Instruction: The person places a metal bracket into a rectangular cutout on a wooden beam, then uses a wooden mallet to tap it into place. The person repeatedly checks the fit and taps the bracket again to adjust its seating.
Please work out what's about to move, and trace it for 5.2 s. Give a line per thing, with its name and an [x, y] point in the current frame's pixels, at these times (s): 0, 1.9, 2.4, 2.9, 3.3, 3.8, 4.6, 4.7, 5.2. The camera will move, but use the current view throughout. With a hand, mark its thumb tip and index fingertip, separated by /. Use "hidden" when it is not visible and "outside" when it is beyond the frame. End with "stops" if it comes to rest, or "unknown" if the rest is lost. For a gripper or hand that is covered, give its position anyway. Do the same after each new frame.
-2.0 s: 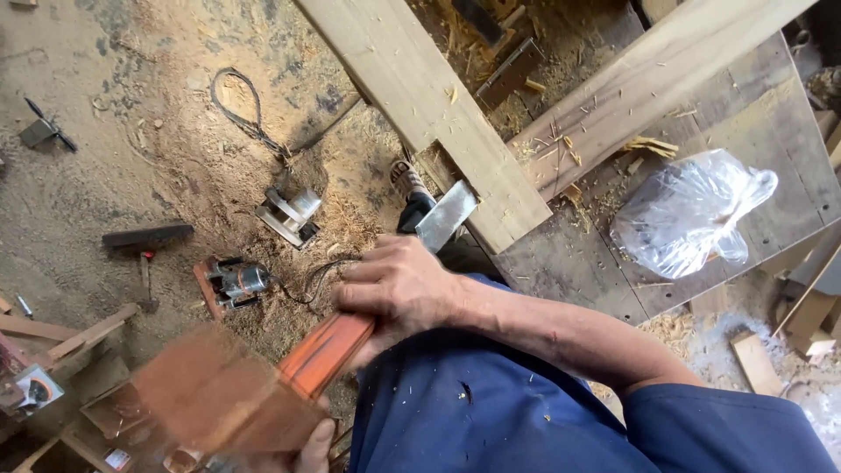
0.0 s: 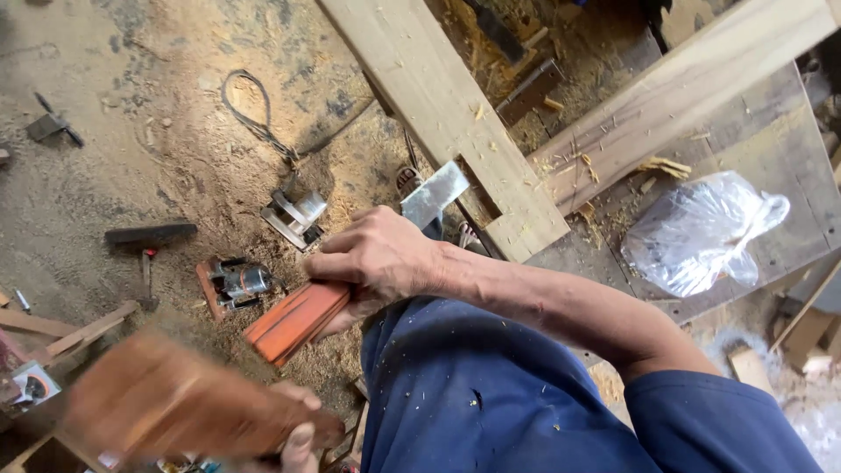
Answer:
wide chisel with orange-red wooden handle: [352, 267] [352, 266] [365, 276] [371, 271] [384, 251] [605, 287] [597, 297] [586, 300] [643, 270]
reddish wooden mallet: hidden hidden [221, 388] [232, 374] [243, 361] [438, 289] [608, 285] stops
metal hinge bracket: [530, 92] [530, 92] [530, 92] [530, 92] [530, 92] [530, 92] [516, 142] [514, 150] [502, 197]
right hand: [321, 336]/[306, 278] [330, 331]/[314, 269] [311, 330]/[320, 276] [341, 328]/[331, 273] [347, 270]/[368, 244] [575, 320]/[588, 293] [564, 328]/[580, 290] [559, 328]/[570, 291] [604, 273]/[646, 253]

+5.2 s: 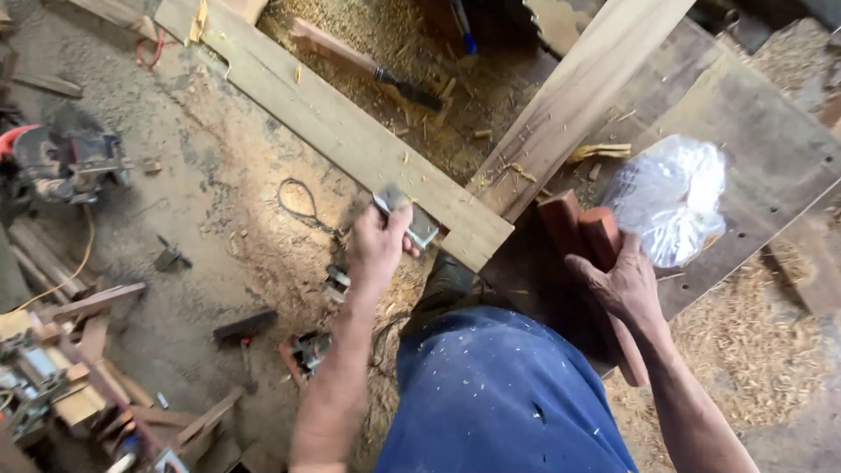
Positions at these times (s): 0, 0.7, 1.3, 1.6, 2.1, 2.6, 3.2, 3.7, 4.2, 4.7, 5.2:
wide chisel with orange-red wooden handle: [607, 250] [608, 253] [603, 249] [606, 254] [607, 259] [617, 259] [638, 252] [651, 251] [616, 249] [605, 249] [601, 252]
metal hinge bracket: [406, 217] [419, 222] [412, 225] [416, 221] [416, 220] [415, 221] [428, 224] [434, 226] [429, 225] [421, 217] [462, 127]
left hand: [410, 201]/[407, 221] [419, 217]/[427, 246] [421, 227]/[427, 253] [407, 221]/[422, 247] [390, 204]/[387, 215] [412, 228]/[412, 249] [430, 228]/[432, 253] [436, 232]/[430, 264] [425, 229]/[436, 251] [419, 219]/[431, 237] [448, 147]/[449, 152]
right hand: [566, 262]/[611, 234] [575, 269]/[621, 222] [574, 271]/[615, 222] [580, 275]/[624, 222] [588, 277]/[630, 227] [590, 273]/[639, 229] [601, 282]/[654, 233] [612, 282]/[661, 238] [575, 271]/[636, 222] [566, 264]/[619, 216] [572, 277]/[619, 237]

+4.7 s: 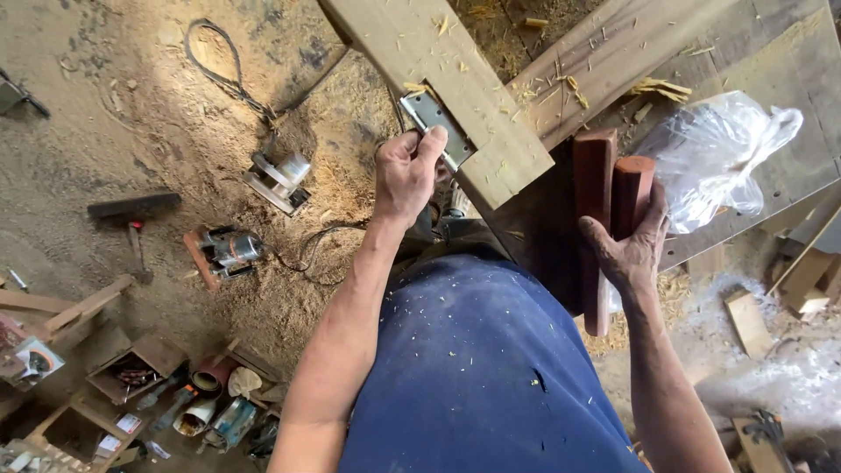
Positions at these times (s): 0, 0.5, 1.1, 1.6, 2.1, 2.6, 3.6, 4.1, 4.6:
wide chisel with orange-red wooden handle: [629, 210] [627, 214] [618, 214] [612, 216] [811, 290] outside [638, 187] [441, 200] [438, 210]
reddish wooden mallet: [594, 223] [594, 223] [594, 223] [594, 223] [597, 230] [394, 139] [142, 438] [145, 420] [155, 433]
metal hinge bracket: [438, 127] [542, 8] [506, 32] [520, 30] [541, 28] stops
left hand: [438, 131]/[444, 157] [519, 35]/[512, 43] [496, 26]/[491, 26] [588, 68]/[579, 87] [614, 279]/[609, 253] [485, 272]/[480, 259] [191, 447]/outside [213, 453]/outside [198, 451]/outside
right hand: [582, 219]/[655, 177] [587, 235]/[652, 201] [580, 239]/[632, 206] [598, 234]/[618, 219] [767, 292]/[820, 302] outside [529, 230]/[548, 220] [412, 246]/[396, 178] [412, 255]/[399, 185]

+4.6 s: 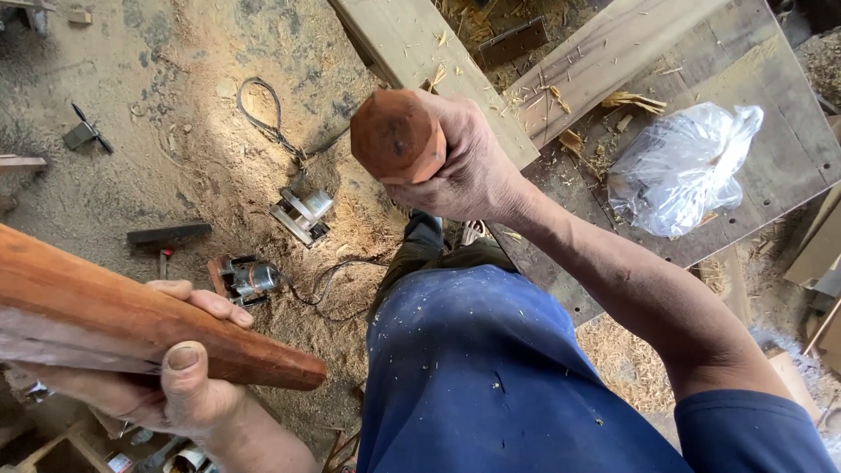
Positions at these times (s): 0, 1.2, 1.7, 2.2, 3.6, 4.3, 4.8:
wide chisel with orange-red wooden handle: [405, 138] [460, 135] [490, 45] outside outside [339, 9] [354, 21]
reddish wooden mallet: [145, 328] [113, 197] [346, 124] [115, 117] [116, 133] [254, 77] [314, 82]
left hand: [178, 331]/[21, 381] [274, 280]/[253, 240] [294, 256]/[239, 165] [178, 250]/[39, 159] [188, 245]/[55, 161] [193, 175]/[148, 76] [153, 163]/[133, 159]
right hand: [384, 180]/[372, 111] [418, 168]/[446, 165] [462, 23]/[466, 44] outside outside [328, 48]/outside [331, 48]/[371, 32]

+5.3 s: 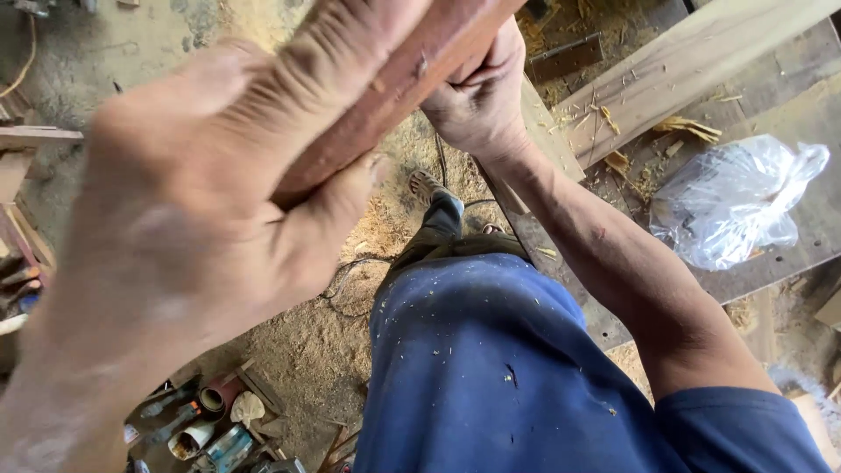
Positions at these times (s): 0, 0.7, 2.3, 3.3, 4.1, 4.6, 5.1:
wide chisel with orange-red wooden handle: [470, 66] [489, 65] [632, 245] [638, 234] stops
reddish wooden mallet: [388, 92] [373, 76] outside outside stops
metal hinge bracket: [565, 58] [565, 58] [565, 58] hidden [473, 163] [470, 158] [474, 142]
left hand: [371, 137]/outside [258, 249]/[151, 117] outside [423, 190]/[423, 178] [448, 162]/[446, 156] [451, 135]/[451, 138] [469, 146]/[463, 160]
right hand: [414, 68]/[454, 78] [452, 96]/[489, 122] [604, 242]/[616, 230] [578, 71]/[577, 75] [474, 151]/[485, 156] [487, 206]/[481, 205] [498, 192]/[501, 145]

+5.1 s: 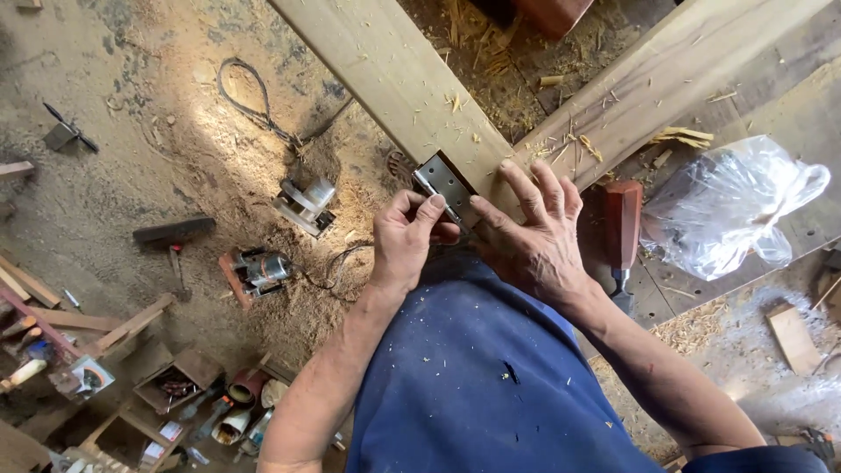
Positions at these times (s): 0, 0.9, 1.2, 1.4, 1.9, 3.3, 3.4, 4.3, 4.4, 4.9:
metal hinge bracket: [445, 188] [437, 183] [444, 188] [456, 190] [466, 181] [510, 208] [482, 201] [450, 191] [448, 189] [449, 174]
left hand: [440, 196]/[437, 209] [457, 185]/[451, 208] [455, 185]/[453, 195] [411, 235]/[413, 233] [412, 388]/[413, 390] [425, 314]/[433, 325] [471, 227]/[462, 201] [458, 181]/[456, 193] [458, 180]/[457, 193] [467, 174]/[462, 183]
right hand: [478, 240]/[475, 200] [467, 225]/[472, 194] [474, 218]/[471, 187] [474, 214]/[475, 183] [481, 199]/[474, 175] [543, 202]/[524, 198] [518, 195]/[497, 185] [503, 201]/[487, 173] [493, 211]/[479, 187] [476, 223]/[474, 198]

